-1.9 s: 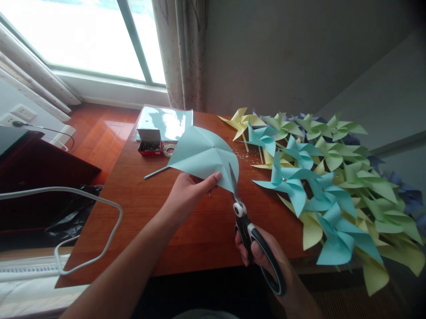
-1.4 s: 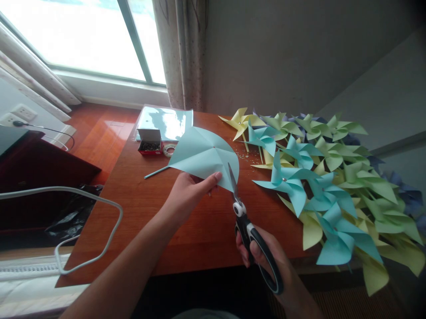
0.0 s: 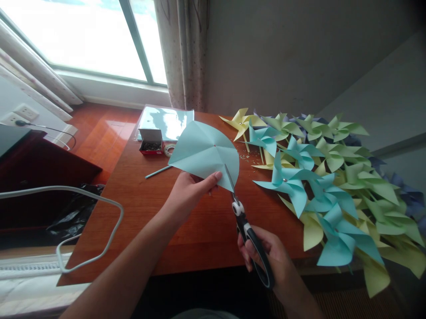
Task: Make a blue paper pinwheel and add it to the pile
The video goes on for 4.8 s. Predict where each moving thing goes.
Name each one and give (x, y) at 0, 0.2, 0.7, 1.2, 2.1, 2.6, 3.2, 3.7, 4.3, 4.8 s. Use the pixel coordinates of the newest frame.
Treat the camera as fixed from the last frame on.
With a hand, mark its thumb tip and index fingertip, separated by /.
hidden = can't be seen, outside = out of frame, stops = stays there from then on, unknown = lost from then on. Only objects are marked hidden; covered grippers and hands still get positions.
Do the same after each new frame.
light blue paper square: (208, 152) (210, 154) (207, 162) (214, 161) stops
left hand: (223, 174)/(218, 183) (223, 174)/(217, 182) (215, 167)/(211, 175) (219, 172)/(215, 178) (223, 174)/(217, 184) (223, 175)/(216, 184) (216, 167)/(209, 168) (217, 170)/(213, 166) (218, 171)/(216, 164) (218, 171)/(217, 165)

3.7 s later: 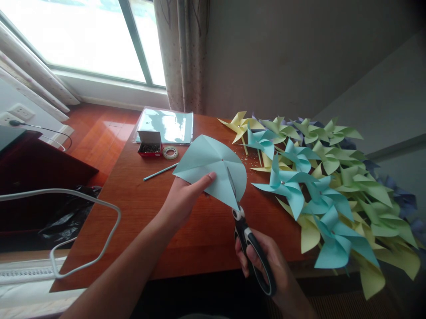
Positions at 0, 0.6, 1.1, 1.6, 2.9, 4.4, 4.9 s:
light blue paper square: (215, 165) (216, 165) (214, 164) (216, 167) (217, 166) (225, 185) (232, 165)
black and white scissors: (242, 224) (242, 223) (242, 223) (242, 224) (242, 223) (289, 179) (287, 176)
left hand: (216, 173)/(212, 168) (217, 174)/(215, 167) (218, 174)/(216, 168) (219, 176)/(217, 166) (219, 176)/(216, 160) unknown
right hand: (245, 244)/(238, 255) (246, 242)/(238, 253) (245, 243)/(237, 254) (245, 242)/(237, 252) (242, 241)/(236, 252) (260, 201)/(265, 197) (251, 184)/(260, 187)

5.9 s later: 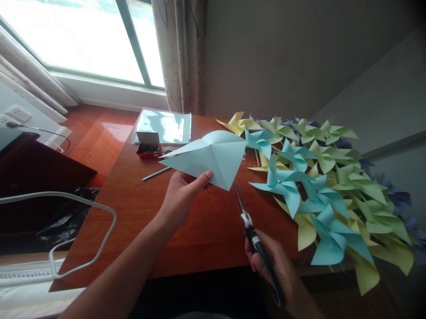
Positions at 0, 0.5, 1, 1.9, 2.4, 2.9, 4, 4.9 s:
light blue paper square: (214, 156) (213, 159) (213, 160) (214, 161) (214, 161) (213, 161) (215, 161) (219, 164)
black and white scissors: (248, 226) (239, 222) stops
left hand: (214, 172)/(211, 179) (217, 175)/(213, 179) (218, 176)/(214, 180) (219, 177)/(214, 181) (219, 177)/(214, 181) (220, 177)/(214, 181) (219, 177)/(214, 181) (222, 180)/(216, 184)
right hand: (252, 250)/(247, 252) (243, 244)/(237, 248) (242, 242)/(235, 246) (243, 242)/(235, 247) (241, 242)/(234, 247) (239, 241)/(235, 249) (236, 240)/(237, 250) (240, 240)/(235, 249)

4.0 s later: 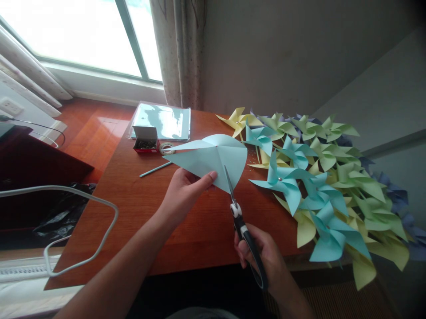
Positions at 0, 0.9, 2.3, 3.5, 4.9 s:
light blue paper square: (215, 157) (220, 161) (223, 162) (222, 166) (224, 168)
left hand: (219, 173)/(214, 178) (223, 177)/(216, 182) (228, 183)/(221, 184) (220, 176)/(219, 173) (226, 181)/(224, 178)

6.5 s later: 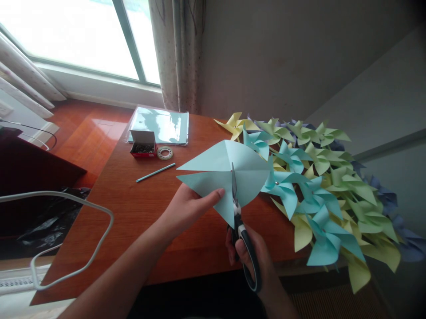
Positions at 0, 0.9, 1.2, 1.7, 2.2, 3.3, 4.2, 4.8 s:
light blue paper square: (228, 173) (225, 169) (209, 170) (224, 203) (233, 189) (206, 160) (210, 164) (210, 165)
black and white scissors: (238, 222) (235, 225) (238, 236) (294, 196) (304, 193) (262, 211) (240, 231) (239, 231)
left hand: (227, 190)/(224, 186) (223, 187)/(222, 180) (206, 174)/(208, 164) unknown
right hand: (235, 238)/(229, 247) (235, 249)/(227, 249) (228, 285)/(233, 266) (289, 219)/(276, 208) (265, 205)/(270, 203) (259, 233)/(248, 233) (245, 256)/(236, 260) (244, 256)/(235, 257)

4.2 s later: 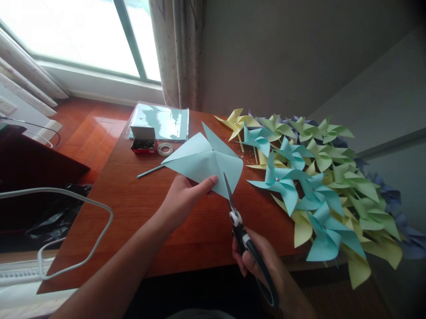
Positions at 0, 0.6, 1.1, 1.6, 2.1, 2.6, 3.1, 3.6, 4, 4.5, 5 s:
right hand: (243, 250)/(235, 254) (242, 249)/(234, 251) (240, 250)/(232, 251) (239, 249)/(232, 251) (239, 248)/(233, 251) (237, 247)/(234, 252) (235, 246)/(235, 253) (234, 245)/(236, 253) (233, 244)/(236, 253) (236, 247)/(234, 254) (235, 242)/(231, 251)

